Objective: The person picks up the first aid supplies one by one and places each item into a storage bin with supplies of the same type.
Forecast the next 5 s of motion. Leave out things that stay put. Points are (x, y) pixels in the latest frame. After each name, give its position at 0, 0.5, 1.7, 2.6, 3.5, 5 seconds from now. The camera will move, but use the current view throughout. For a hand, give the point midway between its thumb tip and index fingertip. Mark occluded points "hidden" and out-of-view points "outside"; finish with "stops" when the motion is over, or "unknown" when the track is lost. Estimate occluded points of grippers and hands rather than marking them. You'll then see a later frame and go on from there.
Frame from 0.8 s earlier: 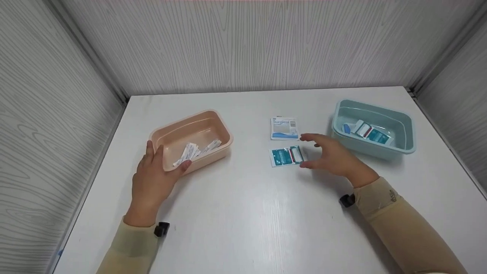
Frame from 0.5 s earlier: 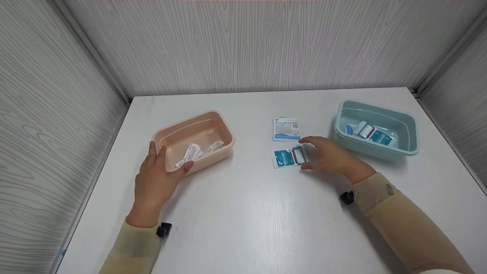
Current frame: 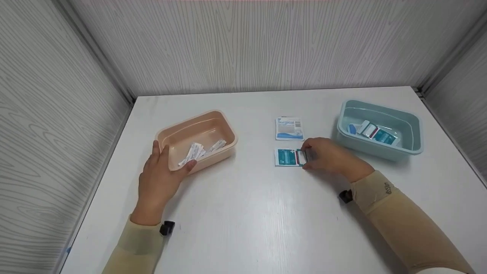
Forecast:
teal and white sachet: (291, 158) (299, 149) (388, 114) (369, 134) stops
right hand: (299, 155) (306, 148) (394, 117) (386, 111) (313, 106) (287, 123)

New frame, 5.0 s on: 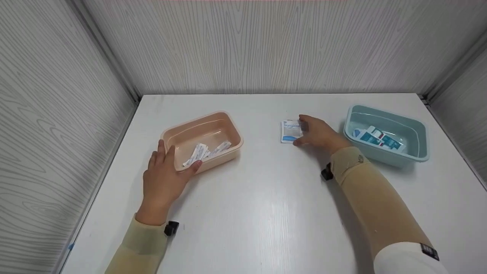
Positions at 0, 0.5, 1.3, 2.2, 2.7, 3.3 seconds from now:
white and blue surgical pad packet: (294, 131) (294, 132) (300, 123) (367, 116) (392, 124) (381, 137)
right hand: (292, 127) (293, 126) (299, 119) (367, 111) (395, 119) (391, 118)

